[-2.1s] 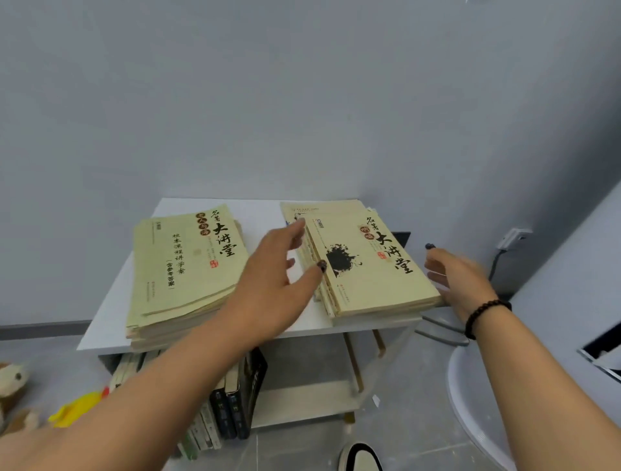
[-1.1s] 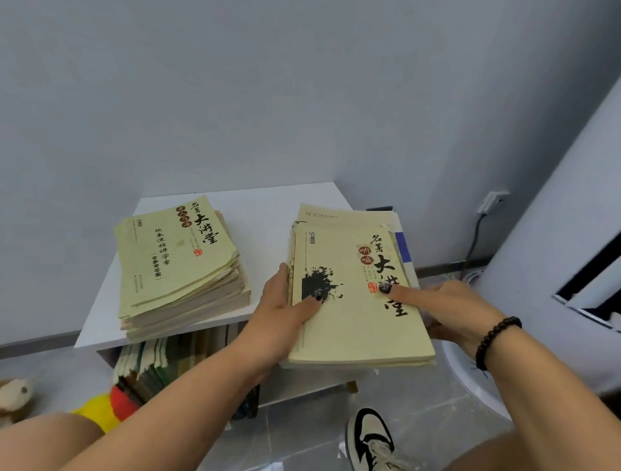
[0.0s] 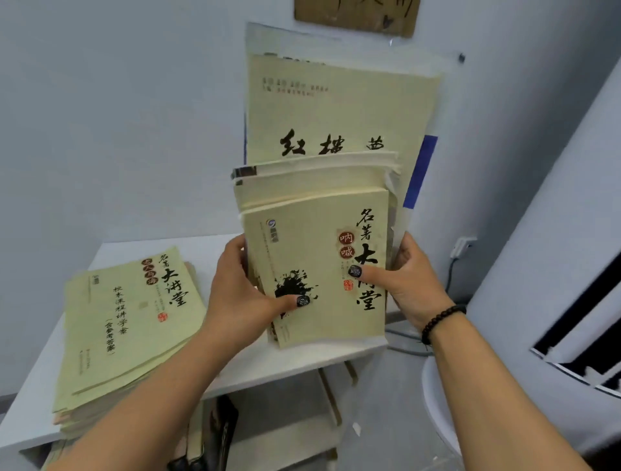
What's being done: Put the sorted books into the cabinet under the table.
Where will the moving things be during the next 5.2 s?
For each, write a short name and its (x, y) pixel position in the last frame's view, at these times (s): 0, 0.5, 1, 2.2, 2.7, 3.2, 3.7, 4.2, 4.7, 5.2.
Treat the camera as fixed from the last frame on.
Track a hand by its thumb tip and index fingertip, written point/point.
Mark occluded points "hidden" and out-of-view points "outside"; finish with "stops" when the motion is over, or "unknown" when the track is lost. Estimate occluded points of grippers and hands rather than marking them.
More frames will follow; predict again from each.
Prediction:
stack of cream books with ink-splash cover: (325, 238) (331, 246) (338, 254) outside outside outside (291, 452) (288, 421) (281, 404) (283, 402)
left hand: (303, 301)/(265, 244) (321, 280)/(269, 230) (327, 308)/(275, 260) outside outside outside outside (281, 443)/(262, 470) (276, 440)/(276, 460) (255, 457)/(269, 454)
right hand: (355, 276)/(367, 238) (353, 249)/(371, 213) (344, 282)/(372, 244) outside outside outside (337, 452)/outside (297, 430)/(310, 454) (303, 417)/(303, 429) (277, 427)/(280, 434)

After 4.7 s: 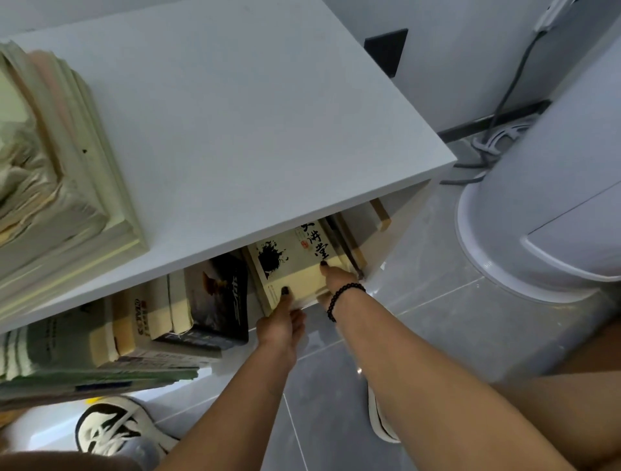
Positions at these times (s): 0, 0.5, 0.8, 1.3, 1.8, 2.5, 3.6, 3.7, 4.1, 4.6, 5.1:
stack of yellow-green books with text cover: (49, 180) (49, 180) (49, 180) (49, 180) (41, 166) (114, 159) (62, 55) (81, 66) (116, 78) (251, 61) (277, 9)
left hand: (293, 289)/(296, 305) (268, 313)/(284, 307) (244, 352)/(250, 329) outside outside outside unknown
right hand: (320, 265)/(323, 274) (287, 285)/(294, 287) (212, 333)/(226, 339) outside (12, 156)/(28, 142) (121, 183)/(99, 135) unknown

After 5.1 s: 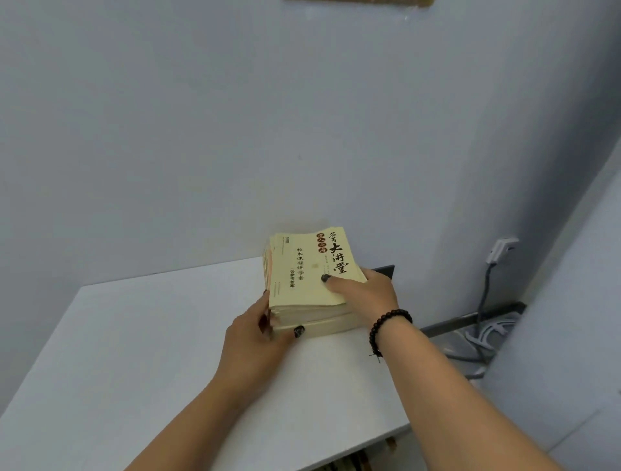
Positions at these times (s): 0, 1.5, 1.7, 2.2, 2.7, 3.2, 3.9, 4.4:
left hand: (297, 335)/(296, 290) (293, 331)/(293, 274) (302, 316)/(299, 278) (311, 307)/(288, 267) (313, 312)/(282, 265) (311, 320)/(299, 284) (297, 291)/(279, 260) (279, 299)/(263, 264)
right hand: (324, 277)/(333, 273) (342, 322)/(355, 285) (340, 311)/(347, 282) (347, 297)/(346, 277) (356, 301)/(353, 274) (350, 303)/(343, 275) (334, 275)/(337, 255) (342, 274)/(353, 241)

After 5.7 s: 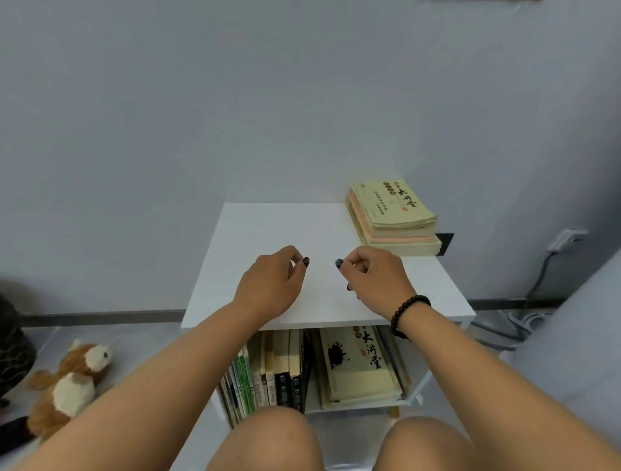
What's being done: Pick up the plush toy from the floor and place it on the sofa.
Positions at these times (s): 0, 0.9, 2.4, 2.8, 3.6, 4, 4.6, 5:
left hand: (304, 257)/(301, 266) (301, 248)/(298, 258) (254, 211)/(258, 236) (338, 369)/(339, 417) outside outside outside outside
right hand: (339, 259)/(344, 273) (329, 249)/(325, 253) (307, 229)/(303, 230) (445, 458)/(425, 447) unknown

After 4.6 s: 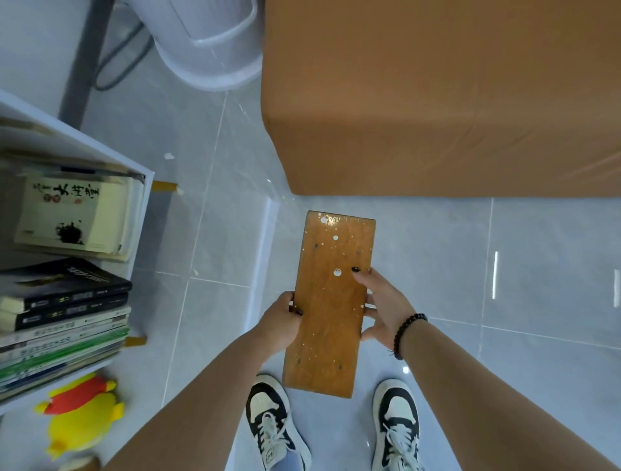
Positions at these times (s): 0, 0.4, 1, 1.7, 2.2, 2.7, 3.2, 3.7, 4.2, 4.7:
small wooden stool: (330, 303) (333, 301) (344, 257) stops
left hand: (306, 303)/(302, 291) (302, 303)/(297, 295) (179, 443)/(193, 421) outside outside outside outside outside outside outside
right hand: (354, 269)/(354, 271) (351, 285)/(361, 276) (262, 383)/(235, 385) outside outside outside outside outside outside outside

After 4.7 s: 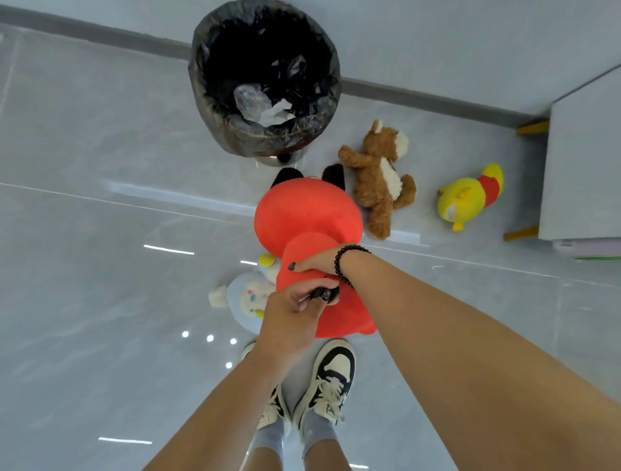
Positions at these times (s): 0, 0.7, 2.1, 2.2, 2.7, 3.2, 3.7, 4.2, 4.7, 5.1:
red plush dog: (312, 248) (334, 290) (360, 286) (357, 283) (349, 300) (447, 314) outside hidden hidden hidden
light blue and white plush toy: (251, 296) (251, 296) (251, 296) (251, 296) (273, 300) (327, 255) (427, 412) hidden hidden hidden
left hand: (316, 301)/(337, 285) (286, 282)/(285, 287) (267, 285)/(219, 282) (276, 287)/(226, 268) (282, 288)/(262, 281) (348, 276)/(321, 223) outside/(358, 365) unknown
right hand: (284, 264)/(312, 247) (372, 322)/(354, 301) (369, 280)/(365, 275) (365, 284)/(360, 278) (360, 300)/(353, 293) (596, 397)/(468, 331) unknown

